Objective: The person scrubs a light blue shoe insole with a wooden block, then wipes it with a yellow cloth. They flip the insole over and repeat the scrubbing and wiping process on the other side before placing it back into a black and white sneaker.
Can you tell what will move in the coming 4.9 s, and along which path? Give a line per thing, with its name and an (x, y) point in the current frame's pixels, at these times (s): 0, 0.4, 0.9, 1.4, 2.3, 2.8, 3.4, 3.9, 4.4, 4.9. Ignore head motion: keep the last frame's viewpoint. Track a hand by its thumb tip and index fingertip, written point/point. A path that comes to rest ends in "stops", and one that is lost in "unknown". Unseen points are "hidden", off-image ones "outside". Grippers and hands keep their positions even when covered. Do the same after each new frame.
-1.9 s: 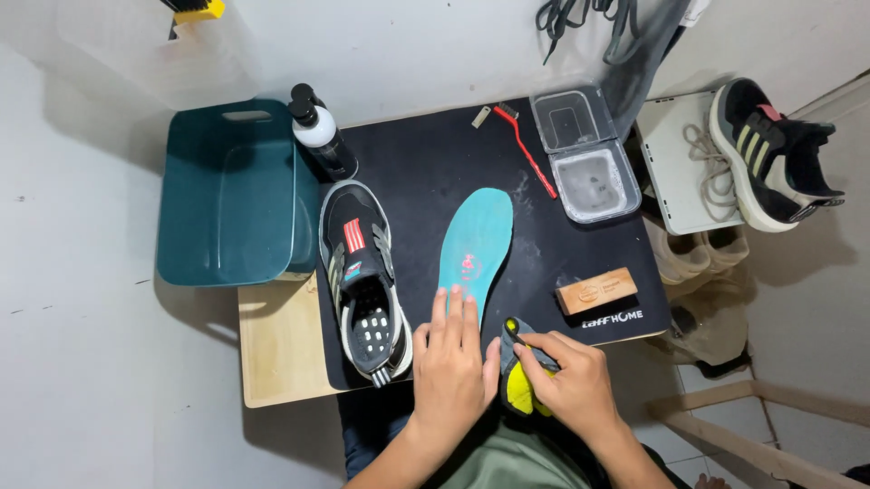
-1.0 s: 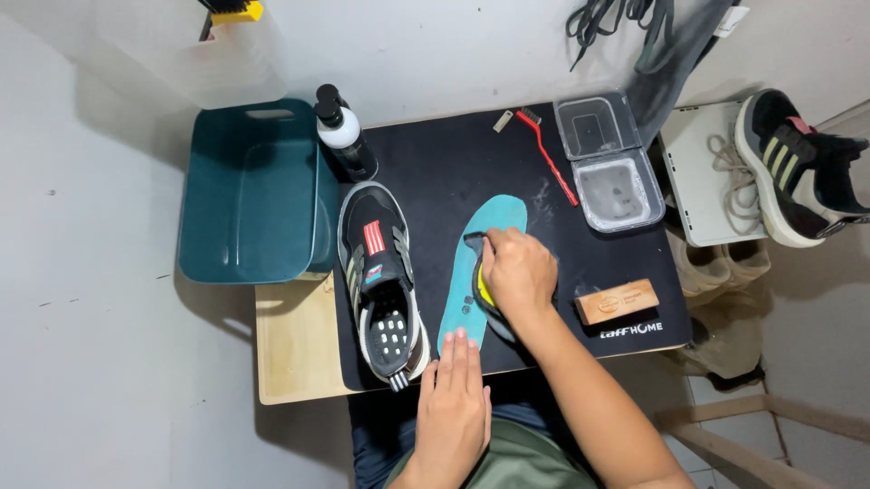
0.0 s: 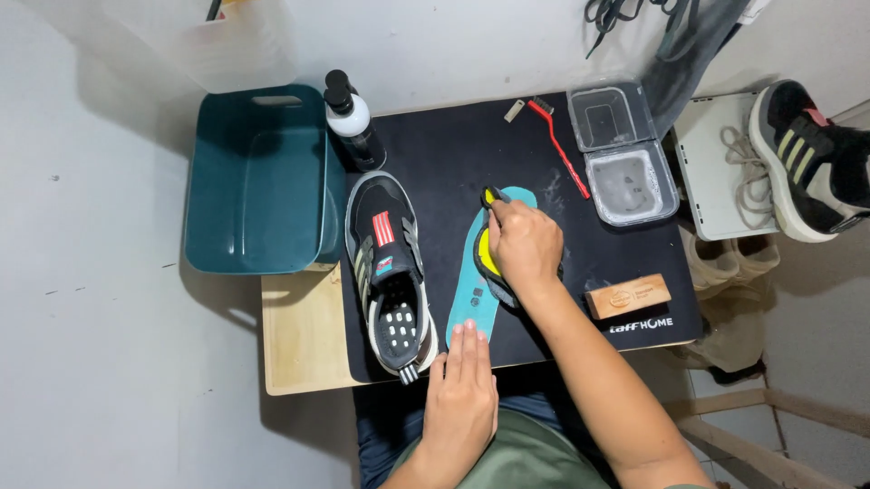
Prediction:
light blue shoe insole: (474, 272) (490, 265) (475, 271) (499, 269) (501, 264) (548, 292) (542, 304) (524, 317) (499, 401) (464, 393)
yellow and grey cloth: (489, 250) (475, 334) (491, 302) (500, 376) (522, 366) (559, 393) (564, 414) (549, 446) (551, 437) (485, 151)
left hand: (492, 375)/(481, 333) (493, 376)/(482, 375) (491, 408)/(481, 370) (484, 405)/(482, 369) (493, 367)/(488, 344) (493, 360)/(496, 354) (518, 405)/(517, 391) (486, 412)/(498, 395) (470, 483)/(467, 483) outside/(444, 477)
right hand: (494, 214)/(497, 213) (474, 321)/(467, 309) (492, 267)/(492, 265) (492, 350)/(470, 351) (533, 339)/(517, 333) (577, 374)/(565, 371) (587, 403)/(573, 400) (560, 449)/(549, 446) (561, 449)/(549, 434) (476, 107)/(474, 96)

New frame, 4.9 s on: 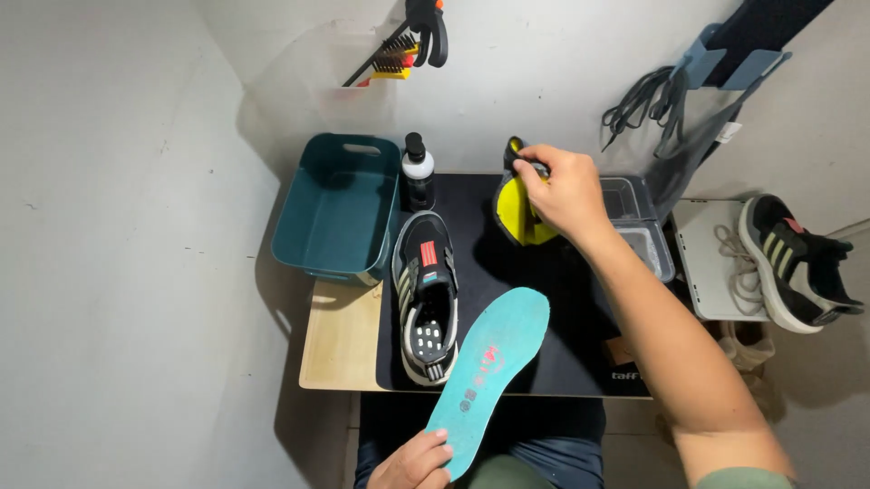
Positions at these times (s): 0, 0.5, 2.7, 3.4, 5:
light blue shoe insole: (487, 376) (475, 350) (430, 393) hidden (449, 383)
yellow and grey cloth: (519, 204) (487, 197) stops
left hand: (452, 472)/(462, 445) (426, 436)/(438, 411) outside unknown
right hand: (521, 164)/(520, 158) (476, 290)/(470, 274) (576, 394)/(576, 377) (478, 360)/(467, 386) (469, 334)/(469, 327)

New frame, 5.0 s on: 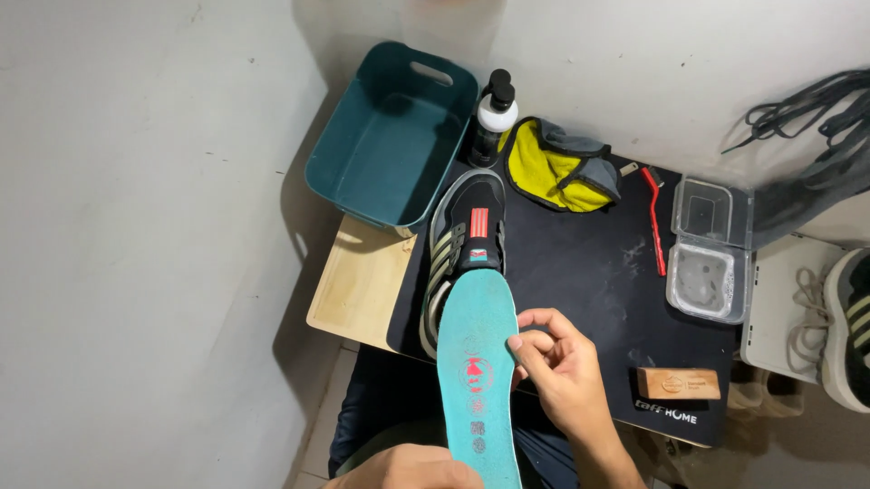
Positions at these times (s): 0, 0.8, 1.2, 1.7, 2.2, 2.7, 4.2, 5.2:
light blue shoe insole: (477, 383) (594, 395) (595, 381) (583, 322) (582, 320) (578, 322) (573, 330) (556, 336)
wooden block brush: (678, 384) (678, 384) (678, 384) (696, 367) (704, 270) (724, 282) (725, 285) (618, 305)
right hand: (515, 337)/(515, 325) (632, 353)/(638, 320) (662, 354)/(665, 319) (714, 372)/(722, 345) (713, 279)/(734, 258) (728, 287)/(759, 269) (745, 309)/(755, 268) (583, 319)/(602, 323)

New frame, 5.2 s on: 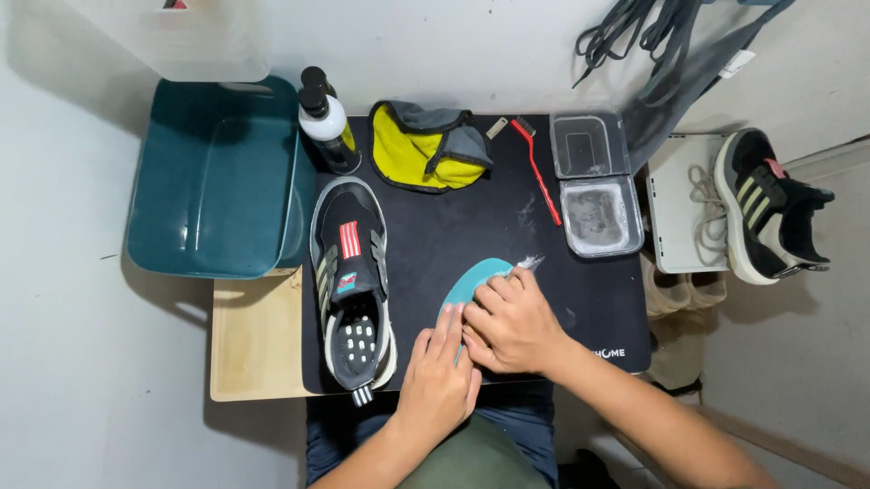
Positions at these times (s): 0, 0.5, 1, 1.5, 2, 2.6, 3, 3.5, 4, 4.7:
wooden block brush: (521, 274) (527, 263) (533, 252) (539, 241) hidden hidden hidden hidden hidden hidden
left hand: (480, 363)/(475, 326) (482, 363)/(473, 335) (478, 367)/(468, 341) (483, 368)/(471, 342) (480, 368)/(470, 350) (484, 372)/(472, 348) (478, 376)/(472, 349) (486, 371)/(475, 344) (485, 373)/(474, 353) (486, 376)/(474, 357)
right hand: (470, 316)/(492, 312) (489, 285)/(509, 283) (475, 334)/(490, 323) (482, 300)/(500, 295) (474, 323)/(489, 313) (472, 325)/(491, 317) (475, 345)/(490, 335) (491, 290)/(507, 283) (476, 346)/(489, 334) (474, 352)/(487, 338)

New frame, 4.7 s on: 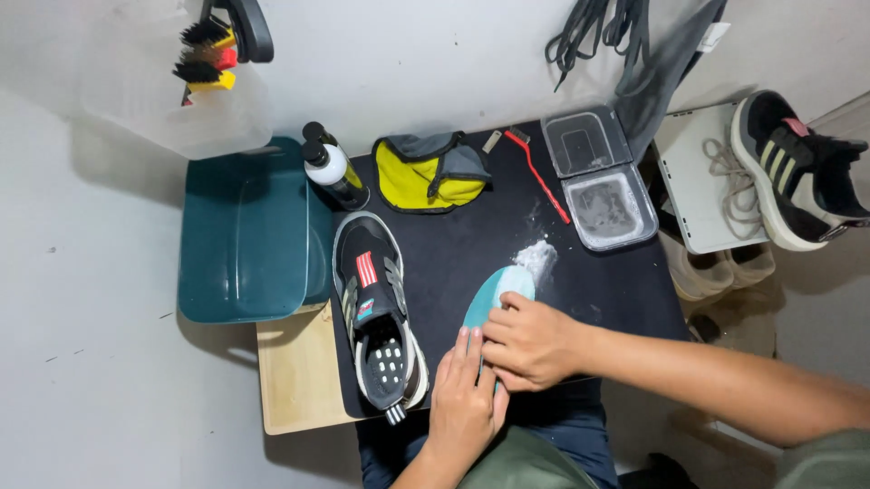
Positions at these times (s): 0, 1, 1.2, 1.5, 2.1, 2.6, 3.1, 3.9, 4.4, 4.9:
light blue shoe insole: (480, 329) (473, 332) (491, 338) (486, 353) (479, 361) (486, 344) (488, 341) (486, 350) (482, 342) (490, 338)
right hand: (489, 356)/(501, 341) (484, 332)/(500, 323) (494, 282)/(508, 277) (475, 322)/(490, 314) (467, 318)/(482, 309) (466, 307)/(477, 299) (490, 276)/(508, 275) (492, 315)/(508, 307) (496, 356)/(510, 342) (506, 293)/(519, 287)

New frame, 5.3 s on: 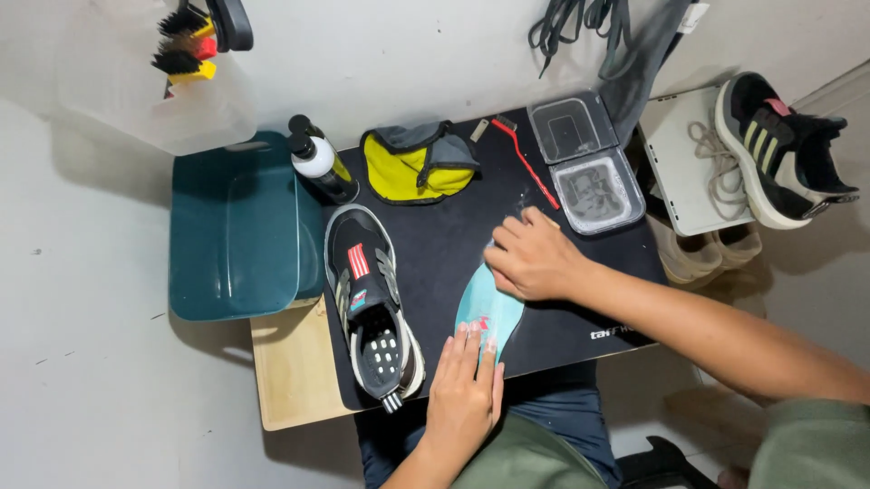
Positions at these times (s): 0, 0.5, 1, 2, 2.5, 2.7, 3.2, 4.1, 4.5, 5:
light blue shoe insole: (485, 323) (484, 331) (464, 317) (482, 326) (479, 330) (478, 338) (482, 309) (478, 327) (482, 322) (480, 288)
wooden block brush: hidden hidden hidden hidden hidden hidden (525, 210) hidden hidden (485, 290)
left hand: (502, 370)/(493, 344) (502, 372)/(494, 345) (499, 376)/(493, 344) (500, 381)/(491, 355) (495, 390)/(489, 356) (493, 391)/(487, 358) (493, 394)/(486, 369) (475, 404)/(483, 371) stops
right hand: (491, 278)/(503, 272) (482, 294)/(497, 285) (471, 336)/(487, 327) (485, 270)/(499, 265) (481, 273)/(495, 262) (470, 307)/(487, 298) (471, 268)/(481, 258) (468, 291)/(478, 282) (468, 279)/(478, 270) (465, 353)/(475, 339)

